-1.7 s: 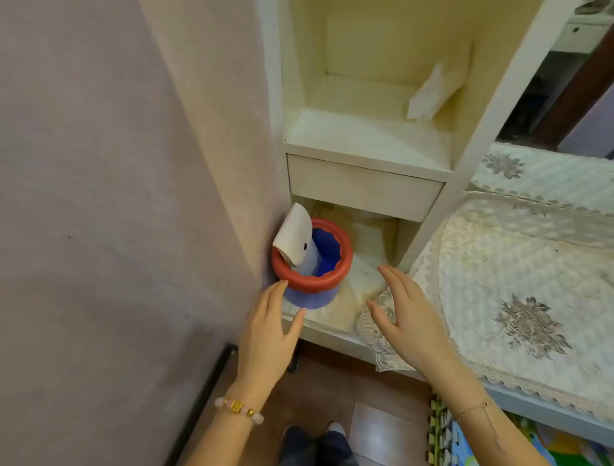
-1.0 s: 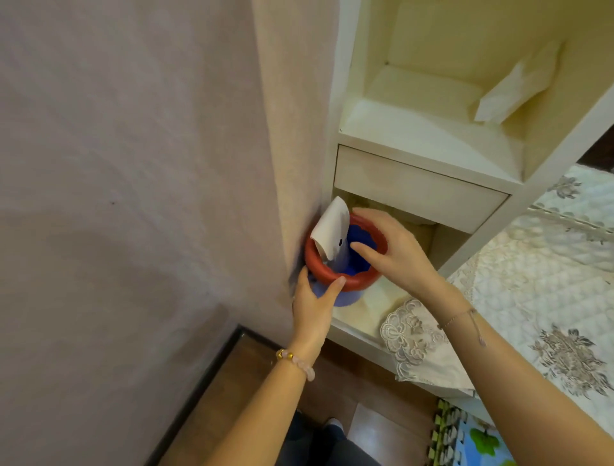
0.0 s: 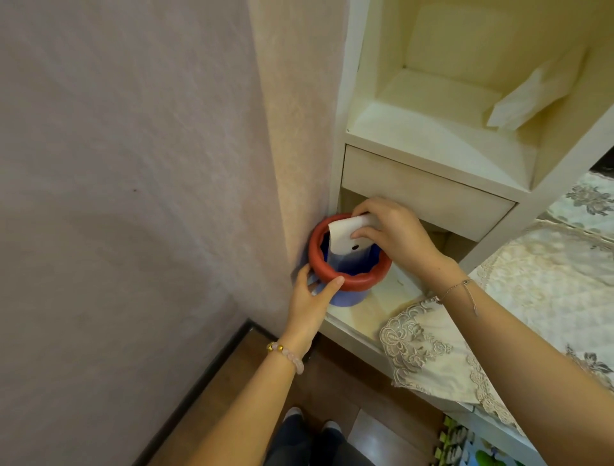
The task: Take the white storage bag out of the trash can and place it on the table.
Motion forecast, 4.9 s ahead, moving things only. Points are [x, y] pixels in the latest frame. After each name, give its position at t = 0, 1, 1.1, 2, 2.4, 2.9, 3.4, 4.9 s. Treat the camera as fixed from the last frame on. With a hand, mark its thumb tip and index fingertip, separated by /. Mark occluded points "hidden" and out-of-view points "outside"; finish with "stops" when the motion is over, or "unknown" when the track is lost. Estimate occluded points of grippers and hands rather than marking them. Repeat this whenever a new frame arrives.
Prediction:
white snap-flap storage pouch: [351, 245] [366, 305] [358, 319] [360, 359] [356, 367] [357, 381] [406, 401] [502, 427]
left hand: [342, 277]/[324, 257] [349, 318]/[345, 269] [352, 334]/[352, 293] [342, 334]/[354, 287] [349, 319]/[355, 319] [345, 253]/[348, 247] [383, 281]/[401, 272] [506, 389]/[504, 378]
right hand: [351, 231]/[353, 216] [393, 264]/[402, 254] [384, 279]/[392, 270] [368, 348]/[368, 328] [363, 350]/[364, 331] [368, 385]/[370, 355] [416, 409]/[417, 378] [534, 420]/[559, 392]

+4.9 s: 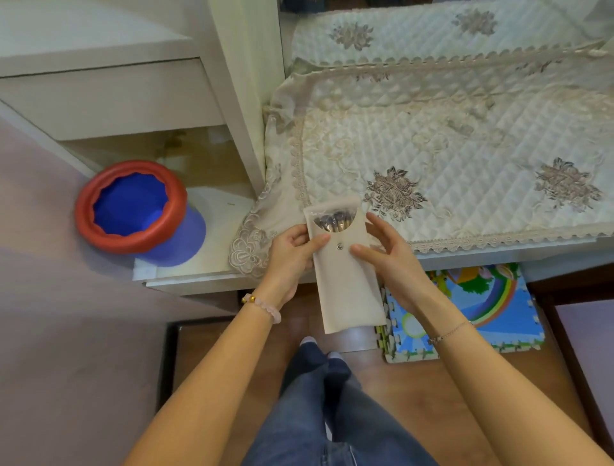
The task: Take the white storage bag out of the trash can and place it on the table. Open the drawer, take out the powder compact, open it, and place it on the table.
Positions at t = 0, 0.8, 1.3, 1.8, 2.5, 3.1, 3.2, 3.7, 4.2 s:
white snap-flap storage pouch: [344, 266] [353, 211] [353, 210] [353, 205] stops
left hand: [327, 237]/[326, 229] [344, 179]/[340, 178] [339, 187]/[333, 177] [324, 204]/[315, 186] [343, 261]/[331, 234] [462, 310]/[437, 279] [475, 310]/[450, 279] [469, 257]/[473, 226] [458, 253]/[468, 225]
right hand: [351, 246]/[364, 212] [361, 183]/[369, 169] [361, 178]/[369, 167] [376, 203]/[388, 176] [427, 268]/[448, 236] [542, 316]/[552, 285] [549, 319]/[558, 289] [503, 298]/[497, 286] [475, 275]/[449, 274]

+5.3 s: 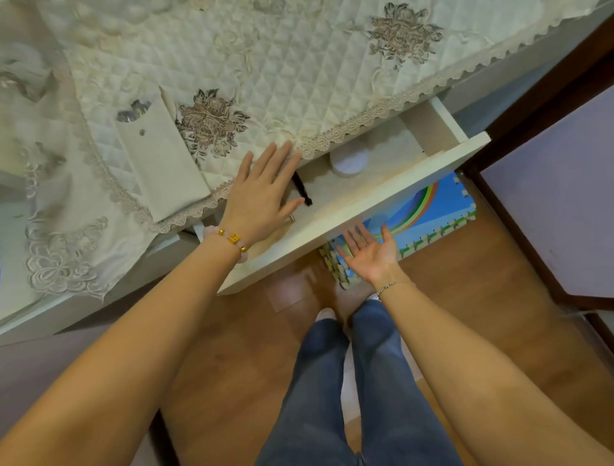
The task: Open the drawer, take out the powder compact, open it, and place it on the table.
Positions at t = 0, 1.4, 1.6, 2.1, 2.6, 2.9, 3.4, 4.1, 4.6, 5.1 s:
wide white wooden drawer: [341, 197] [350, 222] stops
round white powder compact: [349, 158] [349, 158] [349, 158] [349, 158] [381, 198] [377, 198] [373, 184] [389, 144] [430, 107] [449, 116]
left hand: [302, 196]/[296, 152] [313, 243]/[297, 215] [317, 246]/[295, 222] [353, 245]/[323, 232] [307, 243]/[284, 228] [295, 248]/[274, 227] [295, 249]/[275, 229] [377, 168]/[371, 135] [406, 129]/[404, 103] [444, 116]/[433, 100]
right hand: [379, 223]/[353, 225] [400, 229]/[403, 198] [398, 210]/[398, 177] [405, 204]/[393, 170] [382, 222]/[366, 178] [381, 221]/[365, 182] [368, 213]/[366, 166] [384, 159]/[378, 111] [434, 118]/[400, 124] [452, 117]/[410, 124]

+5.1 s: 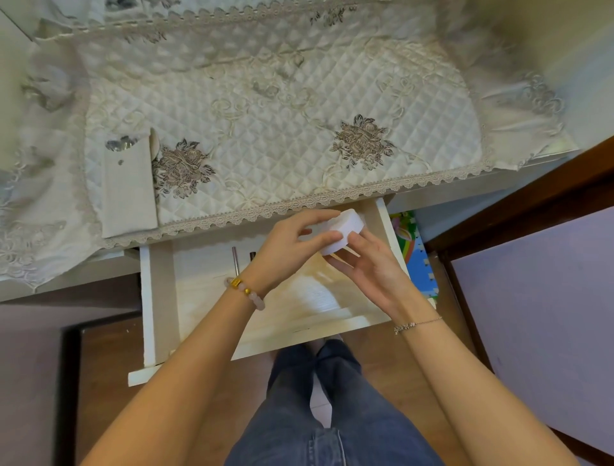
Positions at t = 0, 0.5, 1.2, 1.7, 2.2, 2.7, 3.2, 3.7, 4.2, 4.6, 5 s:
round white powder compact: [340, 232] [334, 236] [320, 225] [318, 223] [327, 198] [316, 148] [313, 143] [340, 128] [351, 129] stops
left hand: [340, 229]/[343, 212] [322, 217]/[337, 213] [289, 178]/[301, 198] [282, 173]/[297, 191] [292, 185]/[303, 183] [267, 141]/[275, 142] [264, 180]/[258, 166] [268, 176]/[263, 158] [288, 174]/[282, 159] [275, 181]/[266, 163] [268, 229]/[254, 209]
right hand: [346, 233]/[330, 222] [342, 243]/[326, 228] [344, 235]/[323, 225] [342, 238]/[322, 223] [346, 217]/[335, 200] [332, 170]/[328, 157] [330, 159]/[332, 149] [355, 145]/[359, 138] [368, 145]/[373, 138] [363, 151]/[377, 133] [333, 218]/[343, 187]

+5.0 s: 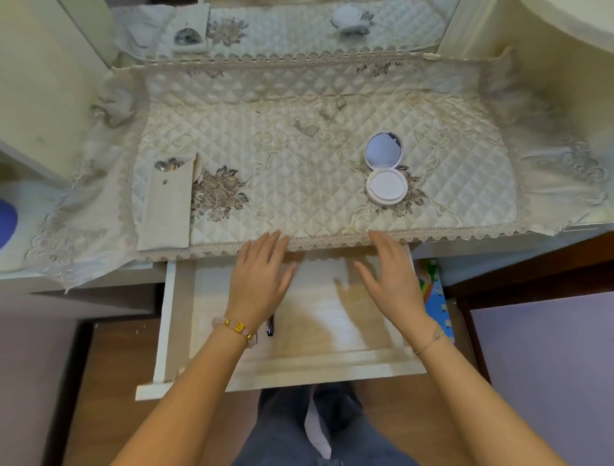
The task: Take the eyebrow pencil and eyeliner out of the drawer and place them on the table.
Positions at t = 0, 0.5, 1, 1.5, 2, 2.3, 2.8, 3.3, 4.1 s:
dark eyeliner pen: [271, 325] [271, 325] [271, 325] [271, 305] [274, 298] [293, 292] [333, 291] [341, 287] [377, 260]
left hand: [292, 263]/[282, 241] [263, 332]/[248, 312] [234, 325]/[223, 306] [228, 311]/[224, 291] [232, 309]/[232, 285] [260, 296]/[265, 270] [316, 299]/[314, 289] [328, 296]/[325, 289] [312, 265]/[308, 257]
right hand: [357, 262]/[371, 232] [334, 317]/[341, 284] [287, 315]/[294, 288] [261, 309]/[280, 307] [273, 304]/[278, 303] [295, 300]/[296, 293] [343, 294]/[341, 284] [357, 291]/[354, 283] [380, 267]/[380, 256]

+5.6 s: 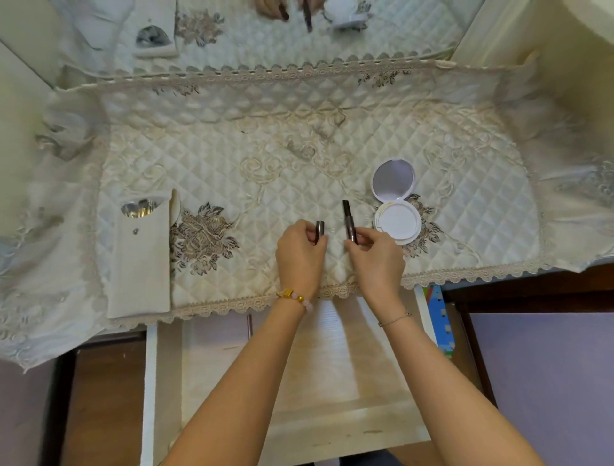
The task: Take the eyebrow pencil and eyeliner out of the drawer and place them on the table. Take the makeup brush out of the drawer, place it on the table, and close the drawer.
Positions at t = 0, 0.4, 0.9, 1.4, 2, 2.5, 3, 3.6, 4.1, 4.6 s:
short dark pen cap: [319, 232] [326, 230] [326, 180] [326, 182] [329, 187] stops
thin silver-pink makeup pencil: [249, 327] [249, 327] [249, 327] [249, 327] [249, 327] [249, 327] [249, 327] [249, 327] [240, 364] [241, 357]
left hand: [323, 233]/[318, 230] [332, 230]/[319, 227] [323, 181]/[319, 177] [319, 188]/[315, 178] [311, 232]/[305, 213] [305, 306]/[283, 274] [291, 379]/[263, 346] [198, 417]/[177, 384] [189, 396]/[182, 361] [194, 389]/[190, 357]
right hand: [349, 237]/[350, 229] [347, 240]/[354, 229] [350, 239]/[354, 228] [349, 240]/[357, 228] [362, 245]/[373, 223] [371, 306]/[386, 263] [367, 358]/[373, 310] [286, 385]/[292, 346] [241, 369]/[262, 353] [261, 366]/[264, 367]

